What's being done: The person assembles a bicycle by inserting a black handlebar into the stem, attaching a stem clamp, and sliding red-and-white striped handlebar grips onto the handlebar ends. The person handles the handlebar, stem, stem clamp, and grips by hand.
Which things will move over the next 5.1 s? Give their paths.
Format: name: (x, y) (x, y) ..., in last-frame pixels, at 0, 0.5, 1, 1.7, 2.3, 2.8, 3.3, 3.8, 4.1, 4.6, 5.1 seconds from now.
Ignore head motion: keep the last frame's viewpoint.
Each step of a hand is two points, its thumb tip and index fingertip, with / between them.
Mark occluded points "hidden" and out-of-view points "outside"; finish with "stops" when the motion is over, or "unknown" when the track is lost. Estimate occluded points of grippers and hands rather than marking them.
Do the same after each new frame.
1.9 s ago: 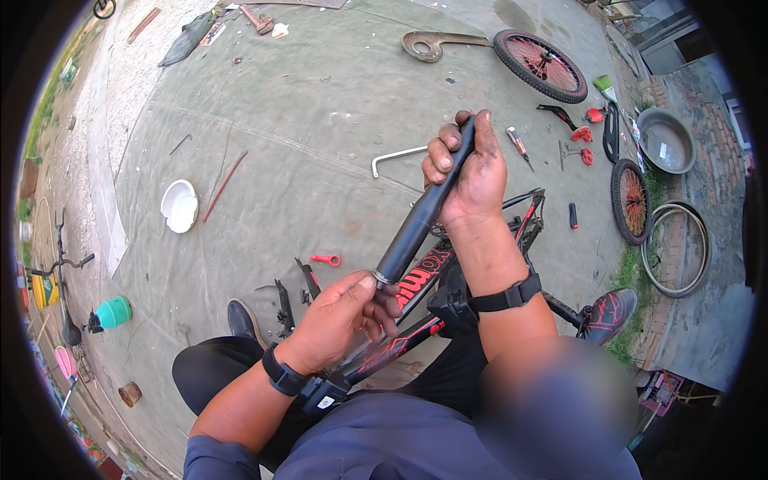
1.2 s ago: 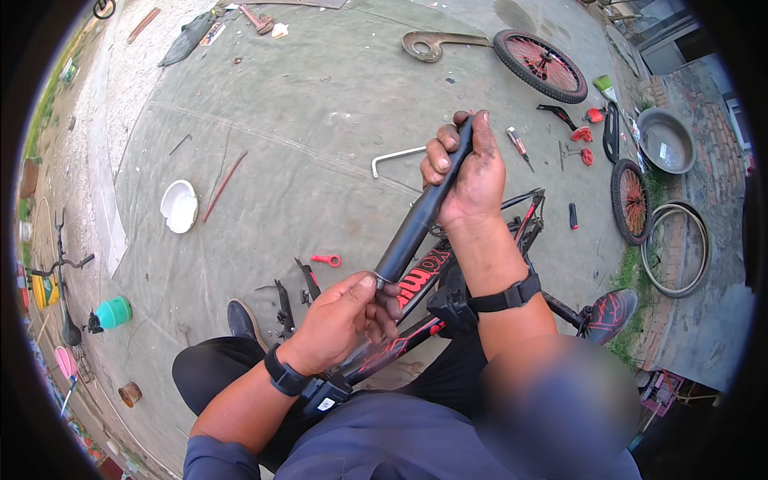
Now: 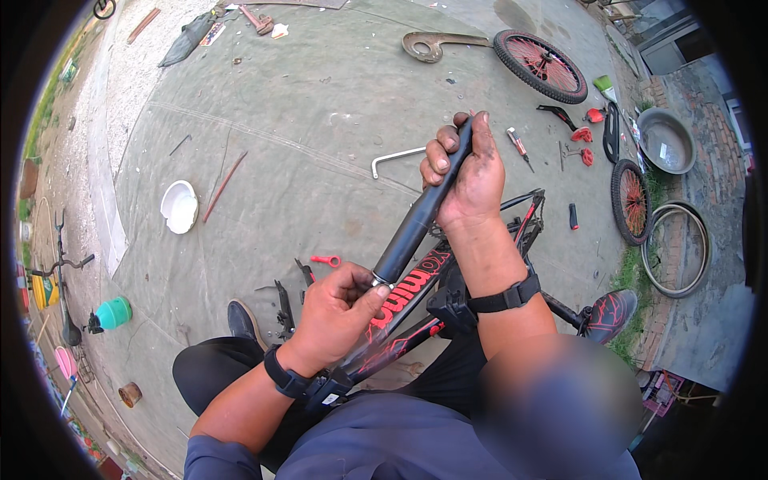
black stem tube with silver bolt: (424, 212) (424, 211) (407, 222) (369, 225) (340, 194) (313, 202) (299, 203) (272, 213) (280, 209) (290, 204) (305, 194)
left hand: (383, 290)/(376, 287) (385, 292)/(378, 289) (384, 287)/(391, 272) (377, 272)/(370, 265) (303, 239)/(288, 213) (257, 238)/(243, 197) (229, 225)/(224, 192) (200, 215)/(208, 194) (193, 211)/(212, 197) (201, 211)/(223, 208) (218, 214)/(238, 215)
right hand: (488, 113)/(460, 121) (488, 109)/(458, 121) (441, 119)/(423, 126) (365, 183)/(356, 170) (415, 125)/(402, 138) (399, 154)/(386, 165) (389, 163)/(370, 178) (365, 198)/(339, 203) (352, 220)/(340, 199) (354, 189)/(347, 182) (375, 154)/(361, 168)

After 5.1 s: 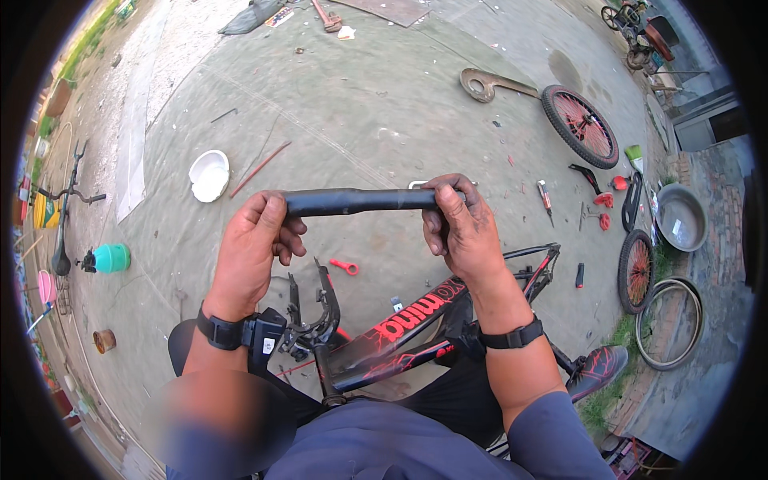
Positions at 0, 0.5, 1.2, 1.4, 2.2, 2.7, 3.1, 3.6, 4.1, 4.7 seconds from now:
black stem tube with silver bolt: (370, 200) (363, 200) (362, 212) (360, 206) (362, 208) (368, 210) (365, 222) (361, 212) (377, 206) (381, 208)
left hand: (277, 195)/(293, 201) (298, 217)/(295, 187) (312, 226)/(309, 207) (304, 219)/(308, 207) (301, 222)/(307, 212) (293, 217)/(305, 212) (295, 217)/(306, 214) (298, 219)/(296, 190) (281, 218)/(284, 194) (282, 216)/(285, 204)
right hand: (444, 182)/(424, 190) (448, 175)/(426, 196) (449, 173)/(418, 193) (450, 185)/(422, 182) (441, 189)/(420, 183) (437, 204)/(422, 188) (418, 238)/(413, 203) (421, 230)/(419, 206) (446, 223)/(440, 201) (447, 223)/(442, 203)

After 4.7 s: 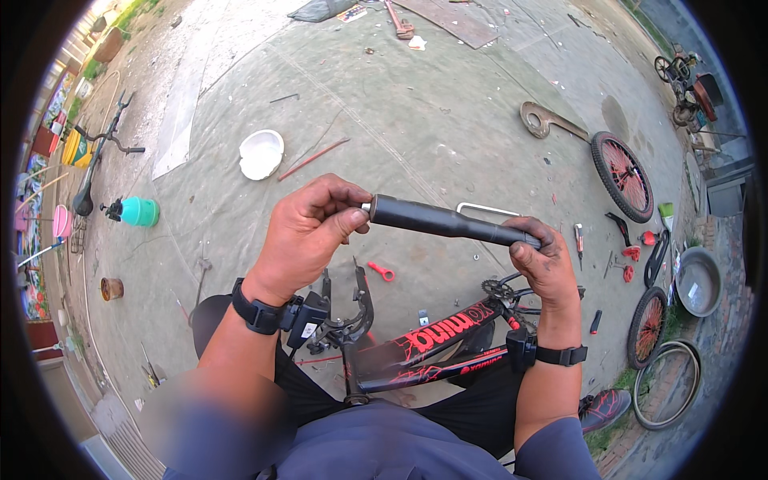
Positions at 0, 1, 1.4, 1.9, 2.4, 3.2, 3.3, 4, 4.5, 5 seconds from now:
black stem tube with silver bolt: (455, 224) (457, 230) (458, 228) (458, 227) (459, 224) (449, 218) (452, 219) (452, 213) (451, 211) (485, 177)
left hand: (362, 212)/(366, 201) (378, 241)/(377, 196) (374, 239)/(373, 196) (376, 240)/(374, 197) (364, 220)/(369, 195) (353, 195)/(355, 207) (352, 194)/(359, 203) (359, 201)/(362, 210) (349, 196)/(362, 205) (390, 393)/(406, 364)
right hand: (507, 250)/(504, 230) (519, 249)/(502, 232) (517, 249)/(503, 231) (518, 248)/(504, 231) (520, 245)/(507, 228) (515, 236)/(502, 219) (516, 236)/(503, 219) (525, 232)/(508, 210) (528, 228)/(510, 206) (542, 214)/(522, 197)

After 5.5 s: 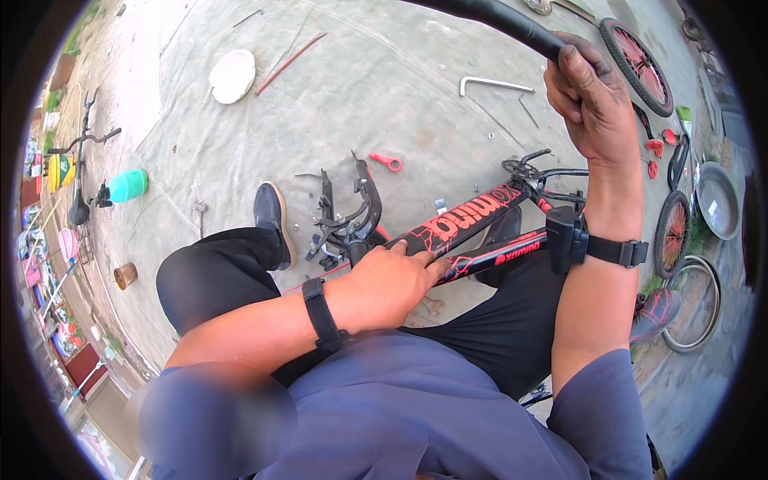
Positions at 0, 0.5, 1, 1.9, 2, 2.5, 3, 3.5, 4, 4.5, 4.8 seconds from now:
black stem tube with silver bolt: (498, 17) (557, 92) (627, 223) (618, 254) (612, 247) (541, 266) (475, 314) (507, 273) (509, 275) (496, 275) (488, 269)
black and red bicycle frame: (458, 234) (469, 234) (477, 240) (486, 238) (485, 237) (457, 236) stops
left hand: (399, 293)/(439, 260) (399, 278)/(440, 246) (398, 263)/(445, 239) (401, 286)/(434, 251) (399, 283)/(434, 249) (425, 313)/(447, 256) (387, 325)/(404, 283) (118, 239)/(125, 215) (305, 286)/(313, 273) (353, 267)/(358, 255) (360, 266)/(351, 255)
right hand: (568, 50)/(536, 31) (607, 128)/(570, 91) (645, 320)/(642, 282) (619, 320)/(612, 305) (616, 317)/(609, 299) (580, 330)/(574, 299) (541, 335)/(531, 303) (551, 328)/(542, 296) (547, 322)/(538, 295) (533, 304)/(526, 291) (530, 297)/(521, 286)

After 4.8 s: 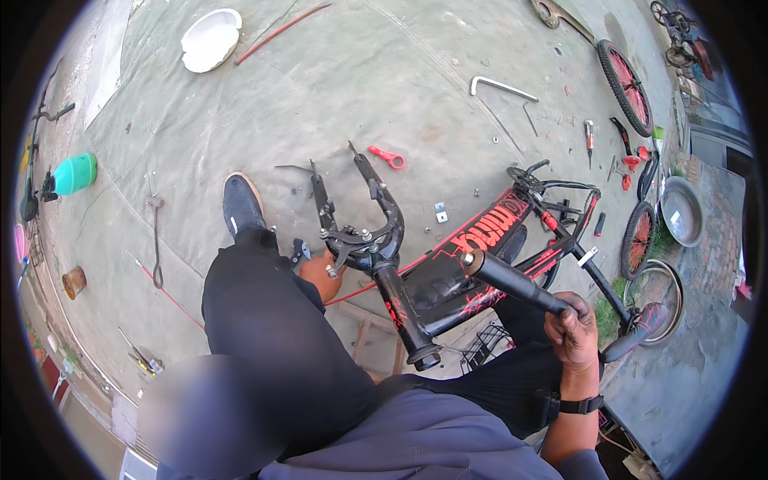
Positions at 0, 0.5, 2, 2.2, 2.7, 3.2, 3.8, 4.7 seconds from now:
black stem tube with silver bolt: (520, 286) (512, 287) (572, 250) (570, 242) (571, 243) (571, 242) (575, 241) (566, 244)
black stem clamp: (314, 271) (312, 270) (550, 160) (549, 161) (546, 164) (547, 172) (539, 148) (550, 223)
left hand: (342, 273)/(330, 260) (307, 290)/(303, 282) (491, 213)/(519, 124) (486, 200)/(524, 120) (481, 198)/(526, 120) (480, 200)/(527, 124) (487, 197)/(493, 98) (525, 283)/(534, 169)
right hand: (568, 314)/(550, 301) (565, 318)/(547, 301) (600, 306)/(586, 279) stops

